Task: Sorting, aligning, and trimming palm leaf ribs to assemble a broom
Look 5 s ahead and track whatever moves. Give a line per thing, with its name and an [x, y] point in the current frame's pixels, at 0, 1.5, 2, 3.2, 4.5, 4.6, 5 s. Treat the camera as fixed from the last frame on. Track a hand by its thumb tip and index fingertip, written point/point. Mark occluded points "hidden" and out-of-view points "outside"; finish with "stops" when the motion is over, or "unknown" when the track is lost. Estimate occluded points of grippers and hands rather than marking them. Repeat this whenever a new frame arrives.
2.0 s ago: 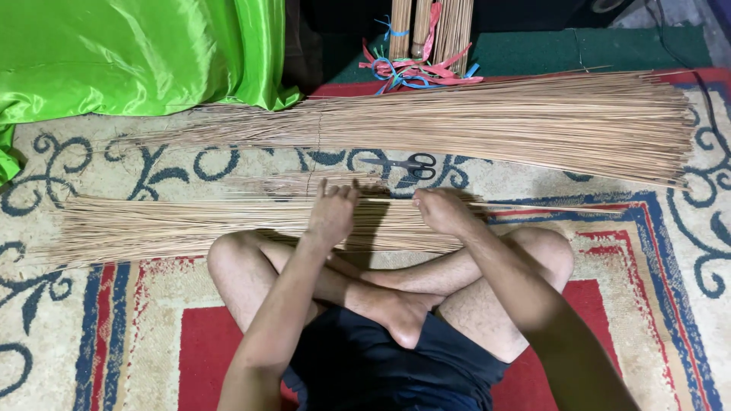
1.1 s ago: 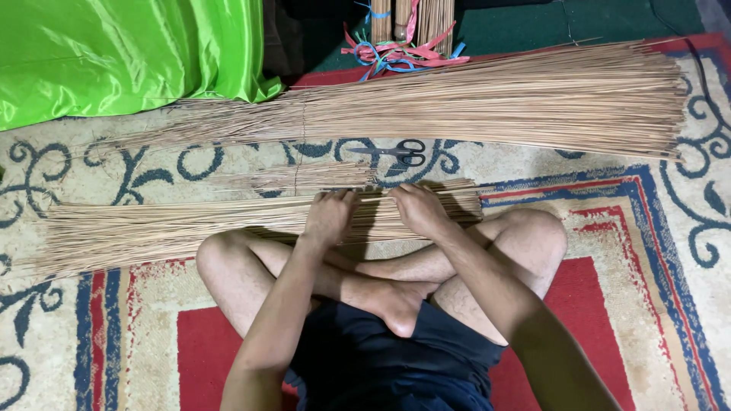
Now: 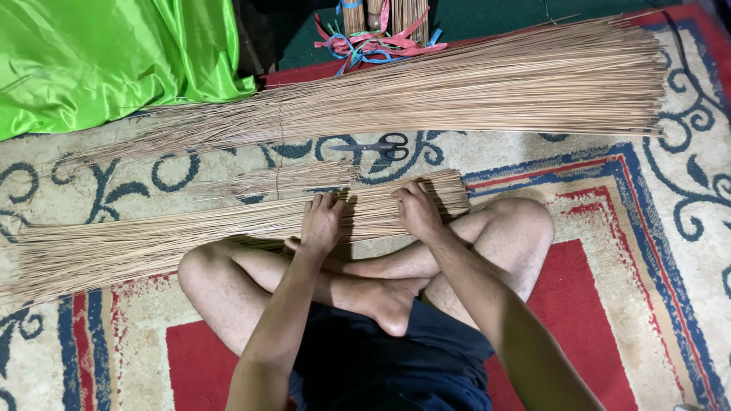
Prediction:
thin palm rib tip pieces: [280, 154] [266, 148] [289, 160] [310, 187] [273, 182] [269, 196] [278, 192]
left hand: [339, 214]/[341, 212] [274, 157]/[271, 160] [279, 158]/[281, 162] [289, 189]/[293, 189] [251, 189]/[256, 181] [258, 208]/[262, 203] [272, 207]/[271, 203]
right hand: [398, 205]/[393, 199] [349, 157]/[351, 158] [337, 144]/[336, 141] [352, 197]/[349, 191] [313, 144]/[310, 147] [311, 166]/[307, 166] [313, 188]/[318, 186]

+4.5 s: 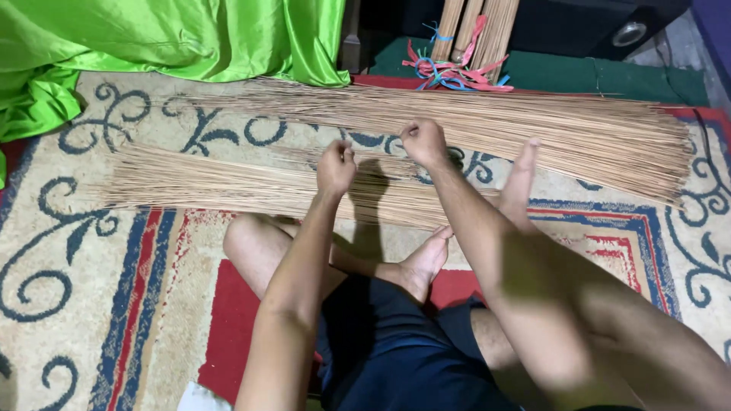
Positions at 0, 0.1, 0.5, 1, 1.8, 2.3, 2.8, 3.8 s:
thin palm rib tip pieces: [375, 143] [365, 157] [366, 166] [378, 156] hidden hidden hidden hidden
a few long palm ribs: hidden hidden hidden hidden hidden hidden [419, 124] [473, 160]
left hand: [346, 149]/[349, 145] [340, 169]/[343, 167] [343, 176]/[343, 173] [364, 161]/[368, 152] [368, 140]/[369, 135] [371, 130]/[370, 130] [373, 121]/[372, 120] [371, 158]/[371, 157]
right hand: [406, 126]/[400, 129] [396, 145]/[390, 146] [385, 168]/[388, 168] [387, 177]/[390, 177] [412, 140]/[414, 136] [415, 141]/[419, 134] [435, 135]/[439, 126] [443, 167]/[441, 170]

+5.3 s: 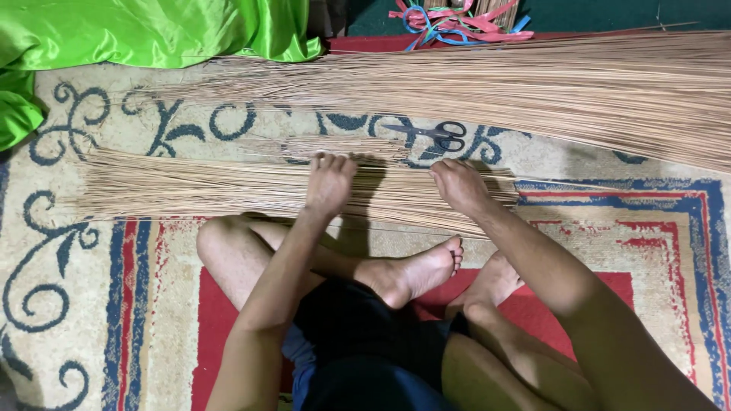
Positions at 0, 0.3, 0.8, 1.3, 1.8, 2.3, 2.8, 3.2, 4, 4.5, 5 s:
a few long palm ribs: [394, 167] [340, 169] [310, 169] [323, 172] [322, 174] [310, 177] [309, 174] [313, 167] [331, 169] [320, 177] [318, 171]
left hand: [357, 174]/[351, 171] [384, 174]/[384, 173] [353, 178]/[356, 172] [401, 182]/[399, 180] [411, 186]/[412, 186] [394, 200]/[412, 181] [395, 194]/[407, 179] [396, 180]/[397, 175] [405, 173]/[412, 169] [401, 179]/[408, 177] [404, 170]/[411, 171]
right hand: [434, 177]/[434, 175] [416, 179]/[415, 177] [455, 187]/[456, 185] [470, 187]/[469, 187] [488, 196]/[488, 193] [488, 196]/[484, 195] [488, 195]/[487, 193] [498, 186]/[495, 175] [495, 172]/[513, 153] [503, 166]/[517, 151] [502, 168]/[516, 153]

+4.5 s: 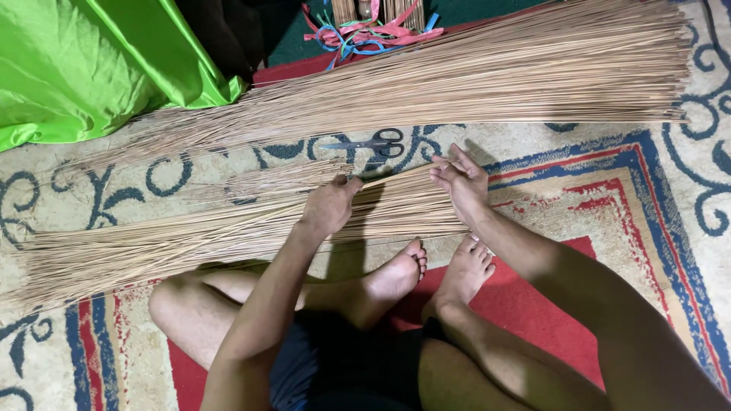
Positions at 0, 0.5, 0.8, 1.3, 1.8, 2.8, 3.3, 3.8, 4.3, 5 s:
a few long palm ribs: [268, 213] [263, 210] [260, 212] [270, 213] [301, 204] [377, 184] [433, 192] [471, 183] [460, 201] [475, 216]
left hand: [350, 197]/[356, 193] [348, 189]/[357, 188] [361, 200]/[368, 198] [328, 210]/[343, 201] [347, 202]/[355, 199] [331, 210]/[342, 204] [355, 205]/[364, 202] [321, 214]/[329, 209] [351, 216]/[359, 210] [328, 213]/[333, 214]
right hand: [443, 163]/[454, 146] [445, 164]/[456, 146] [411, 182]/[405, 166] [404, 194]/[394, 192] [373, 200]/[368, 197] [402, 198]/[394, 192] [378, 205]/[375, 200] [435, 193]/[431, 192] [381, 210]/[376, 210] [352, 212]/[350, 214]

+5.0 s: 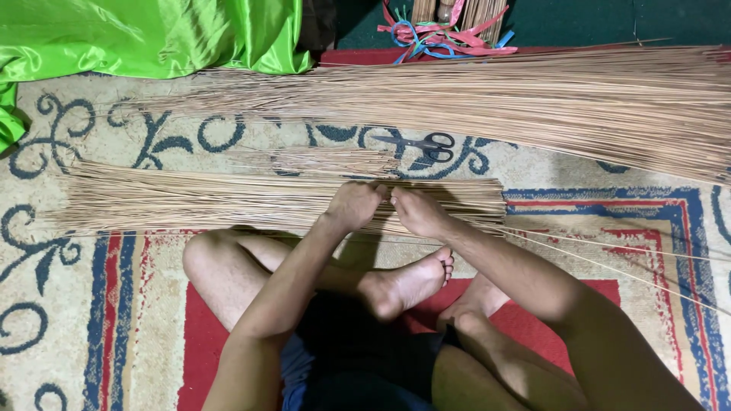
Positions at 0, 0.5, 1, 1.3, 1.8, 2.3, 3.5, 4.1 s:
black-handled scissors: [423, 145] [423, 145] [423, 145] [423, 145] [423, 145] [421, 148] [434, 151] [415, 171]
a few long palm ribs: [520, 233] [517, 227] [506, 214] [502, 210] [514, 209] [514, 212] [483, 243] [480, 261]
left hand: [371, 200]/[375, 203] [355, 196]/[363, 196] [335, 175]/[334, 174] [307, 166]/[281, 151] [350, 170]/[349, 160] [354, 175]/[354, 164] [369, 175]/[362, 171] [374, 186]/[371, 177]
right hand: [397, 204]/[393, 205] [389, 199]/[386, 200] [388, 188]/[382, 189] [387, 178]/[381, 182] [386, 170]/[384, 179] [441, 158]/[442, 142] [442, 169]/[449, 158] [415, 185]/[438, 182]

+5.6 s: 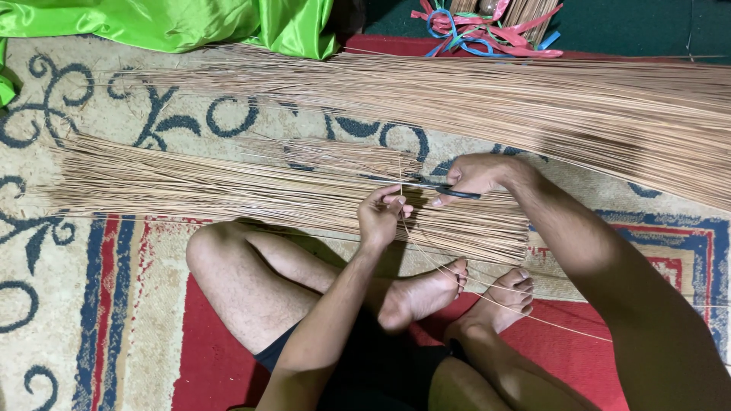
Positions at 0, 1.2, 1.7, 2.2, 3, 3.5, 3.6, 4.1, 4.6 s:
black-handled scissors: [440, 188] [459, 154] stops
a few long palm ribs: [503, 288] [526, 277] [544, 240] [563, 231] [493, 215] [416, 199] [408, 199] hidden hidden
short palm rib tip: [401, 169] [337, 157] stops
left hand: [403, 199]/[402, 186] [376, 193]/[374, 187] [349, 171]/[334, 170] [387, 203]/[397, 199] [392, 210]/[399, 205] [371, 201]/[366, 196] [396, 210]/[393, 204] [351, 216]/[353, 213] [357, 210]/[354, 206]
right hand: [436, 205]/[463, 198] [473, 164]/[470, 149] [426, 197]/[424, 204] [431, 201]/[428, 205] [443, 211]/[439, 210] [466, 206]/[460, 206] [447, 209]/[439, 208] [454, 222]/[449, 213] [450, 218]/[447, 215]

